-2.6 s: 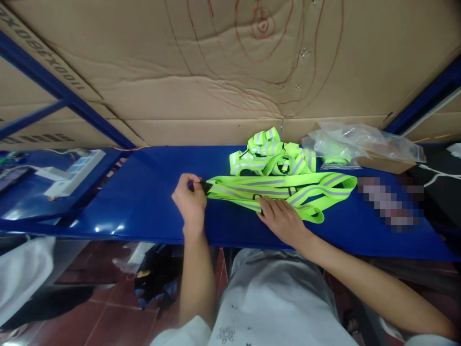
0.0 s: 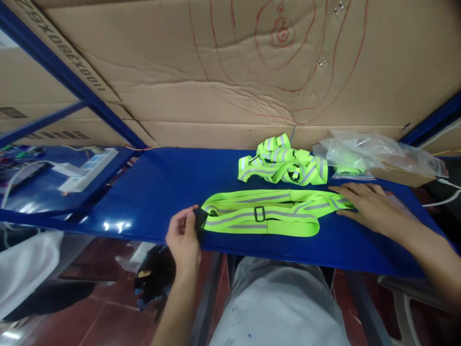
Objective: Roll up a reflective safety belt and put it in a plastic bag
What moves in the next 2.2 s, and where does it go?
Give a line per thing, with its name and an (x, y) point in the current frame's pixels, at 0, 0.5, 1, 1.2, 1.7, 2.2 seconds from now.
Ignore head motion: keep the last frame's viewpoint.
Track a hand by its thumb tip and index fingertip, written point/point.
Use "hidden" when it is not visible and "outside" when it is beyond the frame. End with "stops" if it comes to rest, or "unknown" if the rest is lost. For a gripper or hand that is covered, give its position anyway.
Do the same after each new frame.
neon reflective safety belt with black buckle: (272, 211) (293, 214) (301, 218) (306, 215) (309, 216) (310, 215)
left hand: (191, 213)/(190, 210) (219, 240)/(213, 224) (261, 261)/(248, 226) (266, 258)/(256, 228) (256, 247)/(259, 219) (257, 249)/(259, 220)
right hand: (337, 210)/(330, 192) (233, 251)/(232, 216) (266, 249)/(258, 214) (288, 244)/(280, 212) (306, 246)/(288, 219) (302, 246)/(282, 219)

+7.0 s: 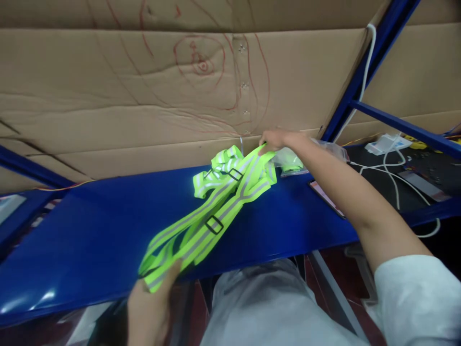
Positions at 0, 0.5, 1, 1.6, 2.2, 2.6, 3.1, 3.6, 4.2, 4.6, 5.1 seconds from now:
neon reflective safety belt with black buckle: (212, 213) (237, 224) (247, 223) (257, 225) (259, 216) (262, 213) (256, 203) (255, 198) (256, 203) (258, 206) (256, 203)
right hand: (260, 155)/(262, 150) (238, 154)/(232, 153) (248, 302)/(230, 294) (270, 334)/(256, 319) (265, 305)/(249, 306) (269, 306)/(256, 307) (278, 278)/(271, 276) (270, 242)/(264, 241) (269, 281)/(259, 276) (276, 290)/(267, 282) (267, 286)/(269, 275)

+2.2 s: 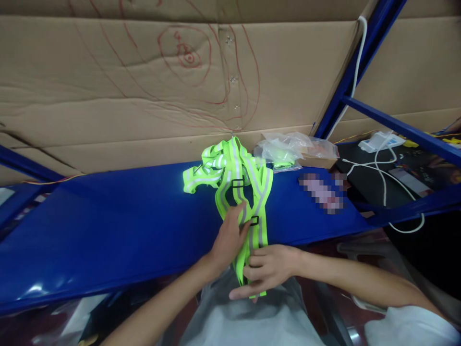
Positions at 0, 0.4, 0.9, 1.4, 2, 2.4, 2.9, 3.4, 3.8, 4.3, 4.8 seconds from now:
neon reflective safety belt with black buckle: (246, 211) (249, 208) (243, 199) (243, 194) (243, 198) (246, 201) (244, 198) (245, 202) stops
left hand: (250, 221)/(245, 202) (262, 238)/(275, 233) (266, 221)/(261, 217) (267, 218)/(262, 213) (264, 213)/(260, 210) (265, 214)/(261, 211) (264, 211)/(261, 210) (255, 239)/(269, 225) (233, 282)/(249, 257) (258, 262)/(272, 238) (261, 242)/(271, 234)
right hand: (247, 296)/(231, 297) (250, 298)/(237, 298) (258, 271)/(252, 269) (252, 236)/(248, 235) (251, 274)/(241, 268) (258, 282)/(250, 275) (249, 278)/(252, 268) (260, 276)/(250, 273) (266, 270)/(255, 269) (269, 267)/(259, 273) (258, 273)/(251, 270)

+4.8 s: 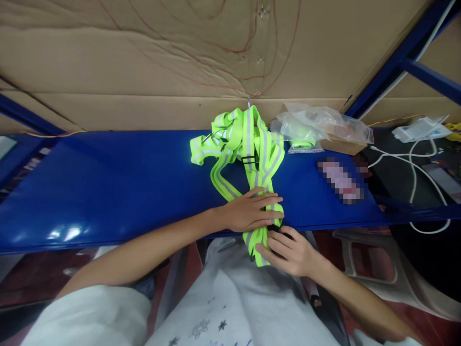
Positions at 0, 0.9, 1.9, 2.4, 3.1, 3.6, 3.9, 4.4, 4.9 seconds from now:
neon reflective safety belt with black buckle: (256, 183) (249, 177) (250, 177) (247, 176) (247, 176) (249, 179) (248, 186) (250, 203) (247, 205)
left hand: (270, 223)/(282, 216) (268, 205)/(273, 202) (268, 202)/(272, 196) (266, 198)/(271, 196) (265, 209)/(274, 200) (253, 203)/(273, 196) (266, 201)/(275, 198) (257, 205)/(269, 198) (258, 194)/(271, 192)
right hand: (265, 252)/(259, 248) (247, 230)/(254, 224) (258, 234)/(254, 226) (258, 241)/(252, 217) (253, 229)/(249, 215) (253, 240)/(248, 211) (252, 243)/(247, 219) (250, 217)/(244, 210) (245, 241)/(241, 202)

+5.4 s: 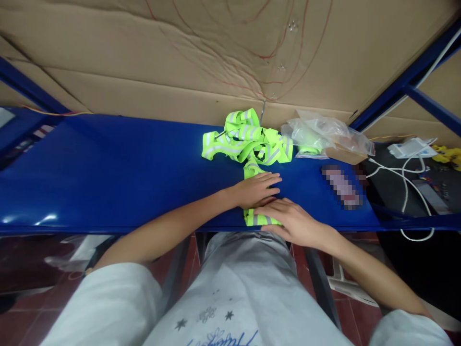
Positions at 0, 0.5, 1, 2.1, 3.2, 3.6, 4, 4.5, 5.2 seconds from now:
neon reflective safety belt with black buckle: (259, 207) (267, 208) (261, 203) (261, 191) (258, 210) (257, 214) (252, 218) (318, 199) (309, 218)
clear plastic zip bag: hidden hidden hidden hidden hidden hidden hidden (333, 127) (239, 182)
left hand: (273, 200)/(279, 193) (271, 197)/(280, 187) (271, 185)/(272, 180) (262, 178)/(259, 183) (256, 213)/(259, 196) (249, 219)/(253, 213) (253, 221)/(245, 202) (317, 138)/(332, 124) (200, 204)/(217, 199)
right hand: (262, 228)/(255, 213) (260, 215)/(259, 212) (259, 223)/(256, 196) (255, 183)/(256, 173) (253, 182)/(254, 182) (255, 231)/(242, 199) (251, 226)/(243, 203) (320, 202)/(320, 184) (313, 221)/(309, 203)

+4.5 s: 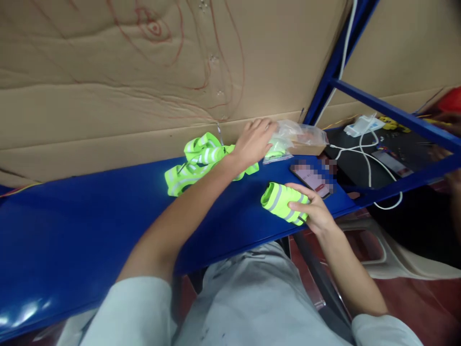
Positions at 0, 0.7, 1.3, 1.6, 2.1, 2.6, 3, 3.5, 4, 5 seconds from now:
neon reflective safety belt with black buckle: (285, 204) (285, 223) (273, 215) (251, 222) (248, 215) (247, 211) (244, 215) (255, 231) (257, 223) (257, 231)
clear plastic zip bag: (279, 133) (210, 209) (203, 210) (209, 215) (192, 206) (218, 177) (215, 175) (215, 187) (226, 197) (228, 209)
left hand: (269, 146)/(278, 130) (169, 248)/(188, 235) (227, 214)/(230, 212) (223, 220)/(226, 221) (231, 224)/(234, 220) (230, 237)/(229, 232) (218, 201)/(224, 192) (209, 199)/(220, 196) (218, 207)/(236, 207) (234, 218)/(241, 226)
right hand: (286, 207)/(285, 187) (287, 226)/(283, 207) (275, 213)/(263, 199) (250, 222)/(243, 205) (241, 217)/(240, 198) (247, 209)/(243, 194) (242, 212)/(238, 197) (258, 231)/(254, 211) (263, 222)/(257, 204) (260, 251)/(257, 250)

